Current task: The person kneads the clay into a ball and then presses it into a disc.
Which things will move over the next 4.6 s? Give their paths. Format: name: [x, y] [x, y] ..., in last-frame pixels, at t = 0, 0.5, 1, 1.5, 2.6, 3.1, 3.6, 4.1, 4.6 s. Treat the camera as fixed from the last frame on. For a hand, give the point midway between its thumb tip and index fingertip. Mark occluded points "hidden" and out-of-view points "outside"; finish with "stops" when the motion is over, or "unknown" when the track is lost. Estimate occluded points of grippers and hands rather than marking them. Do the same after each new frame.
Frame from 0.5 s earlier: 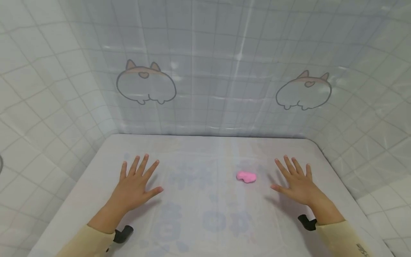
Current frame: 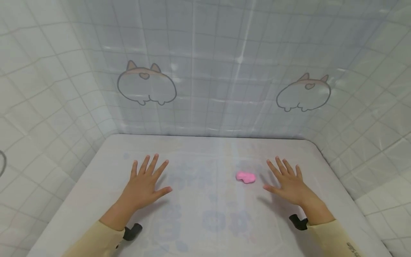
pink lump of clay: [246, 177] [246, 177] [246, 177] [245, 178] [227, 171] [217, 170] [208, 171] stops
left hand: [162, 176] [172, 176] [183, 177] [192, 179] [208, 160] [202, 151] [194, 148] [192, 147] [196, 148]
right hand: [262, 175] [251, 175] [244, 177] [241, 179] [223, 175] [212, 174] [203, 174] [197, 170] [209, 145]

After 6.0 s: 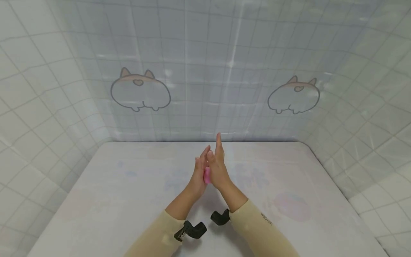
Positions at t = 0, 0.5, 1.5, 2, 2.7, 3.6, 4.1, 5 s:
right hand: [208, 142] [206, 148] [211, 147] [213, 141] [208, 150] [214, 142] [206, 146] [208, 154]

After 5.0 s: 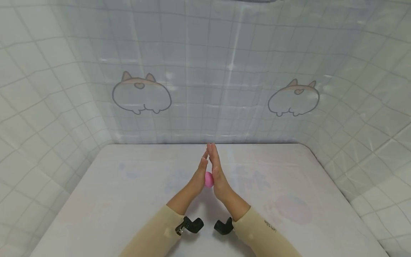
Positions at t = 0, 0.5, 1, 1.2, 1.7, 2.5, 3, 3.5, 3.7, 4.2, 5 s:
pink lump of clay: [209, 180] [213, 177] [206, 175] [203, 176] [206, 176] [212, 176] [203, 179] [200, 179] [203, 179] [207, 176] [202, 174]
left hand: [200, 153] [202, 155] [191, 148] [188, 144] [196, 150] [203, 157] [191, 152] [190, 148] [194, 151] [201, 157] [190, 147]
right hand: [209, 155] [213, 147] [204, 153] [202, 156] [209, 153] [215, 144] [203, 155] [201, 160] unknown

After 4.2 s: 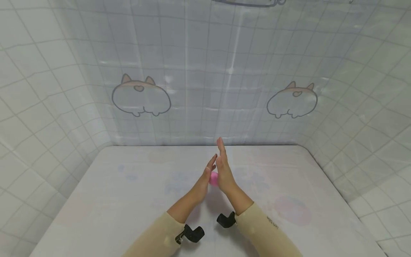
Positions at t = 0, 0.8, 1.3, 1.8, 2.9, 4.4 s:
pink lump of clay: [214, 178] [209, 176] [204, 176] [209, 178] [206, 178] [211, 180]
left hand: [206, 160] [195, 151] [192, 147] [202, 156] [192, 152] [201, 161]
right hand: [214, 148] [207, 154] [206, 159] [212, 152] [204, 162] [208, 154]

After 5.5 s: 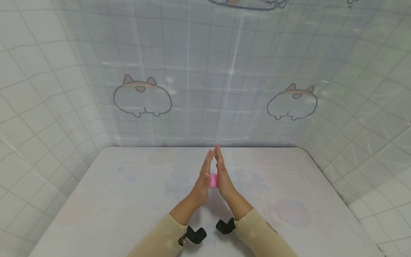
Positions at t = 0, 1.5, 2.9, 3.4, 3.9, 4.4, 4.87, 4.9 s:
left hand: [204, 163] [199, 157] [204, 153] [195, 151] [206, 160] [198, 157] stops
right hand: [213, 152] [210, 158] [213, 152] [211, 157] [214, 154] [211, 157] [210, 164] [210, 164]

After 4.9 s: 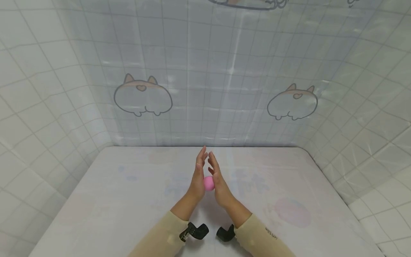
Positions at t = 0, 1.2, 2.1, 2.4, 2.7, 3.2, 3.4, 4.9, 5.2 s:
left hand: [196, 155] [199, 155] [204, 161] [203, 159] [199, 156] [190, 151] [193, 153] [200, 153] [197, 150]
right hand: [208, 163] [207, 159] [215, 154] [211, 153] [206, 156] [201, 166] [205, 164] [207, 157] [207, 160]

